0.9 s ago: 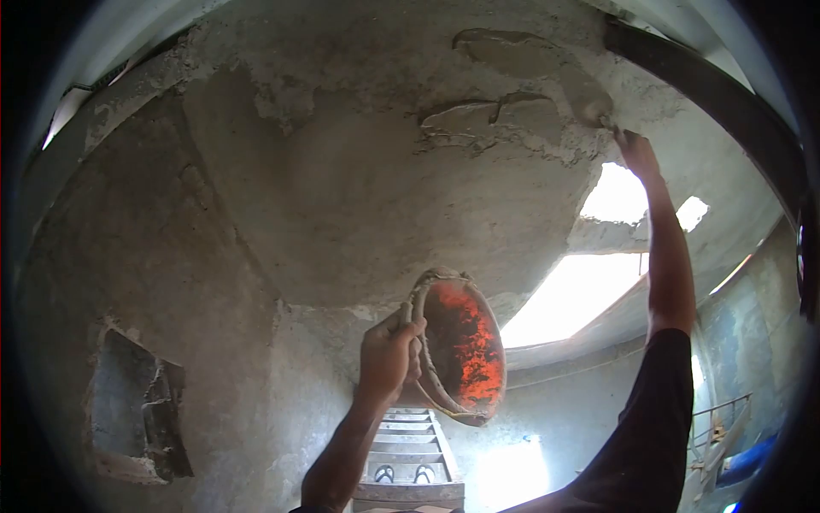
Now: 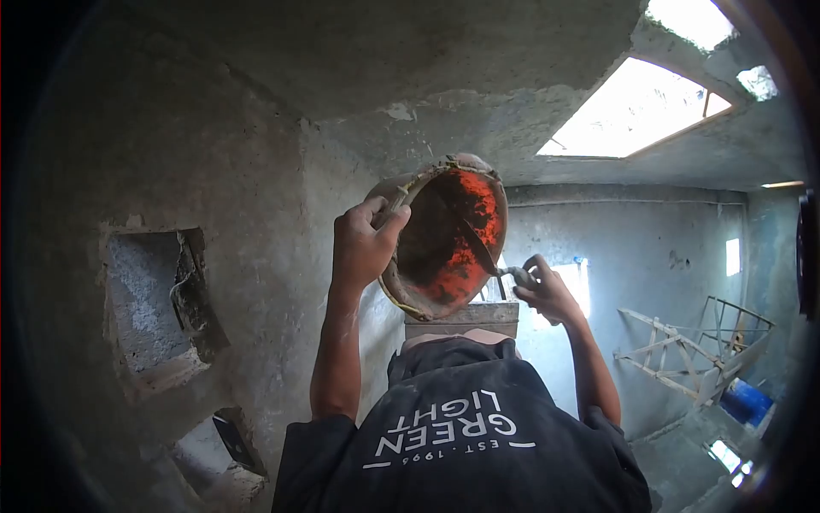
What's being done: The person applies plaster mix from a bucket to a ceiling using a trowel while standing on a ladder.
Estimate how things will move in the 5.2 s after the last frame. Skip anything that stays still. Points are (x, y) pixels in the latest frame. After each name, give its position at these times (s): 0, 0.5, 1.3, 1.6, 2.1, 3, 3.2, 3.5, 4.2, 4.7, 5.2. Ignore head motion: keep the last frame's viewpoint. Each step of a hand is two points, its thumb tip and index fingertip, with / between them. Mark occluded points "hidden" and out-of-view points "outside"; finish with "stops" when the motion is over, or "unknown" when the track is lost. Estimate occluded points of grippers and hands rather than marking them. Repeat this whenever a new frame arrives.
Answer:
orange plaster-coated bucket: (442, 239) (447, 277) (481, 277) (497, 237) (470, 125) outside outside (352, 45) (395, 58) (427, 222) (450, 266)
metal plastering trowel: (488, 258) (485, 264) (476, 289) (513, 253) (523, 163) hidden hidden hidden (602, 20) (495, 226) (479, 261)
left hand: (405, 205)/(393, 223) (427, 229)/(404, 245) (438, 237)/(423, 258) (446, 200)/(440, 223) (425, 89)/(421, 111) outside outside outside/(289, 7) (341, 43)/(329, 66) (387, 176)/(375, 201) (431, 207)/(413, 235)
right hand: (518, 287)/(526, 269) (505, 287)/(513, 271) (510, 317)/(515, 302) (549, 282)/(554, 264) (549, 200)/(557, 183) unknown

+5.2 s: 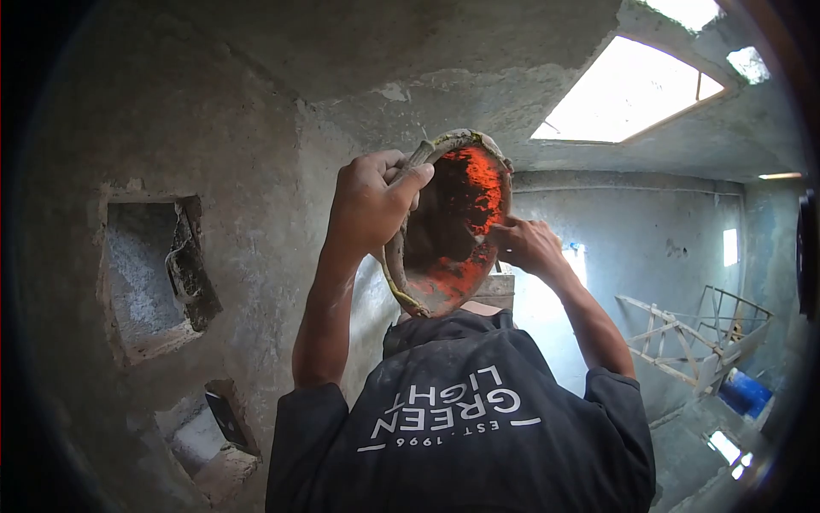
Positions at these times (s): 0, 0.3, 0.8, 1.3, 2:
orange plaster-coated bucket: (443, 223) (449, 226) (425, 128) (271, 6) (234, 28)
metal plastering trowel: (471, 236) (446, 252) (497, 153) outside hidden
left hand: (427, 166)/(408, 191) (418, 171)/(402, 195) (358, 90)/(353, 114) outside (188, 5)/(182, 24)
right hand: (500, 250)/(495, 238) (485, 271)/(482, 255) (545, 183)/(545, 157) outside unknown

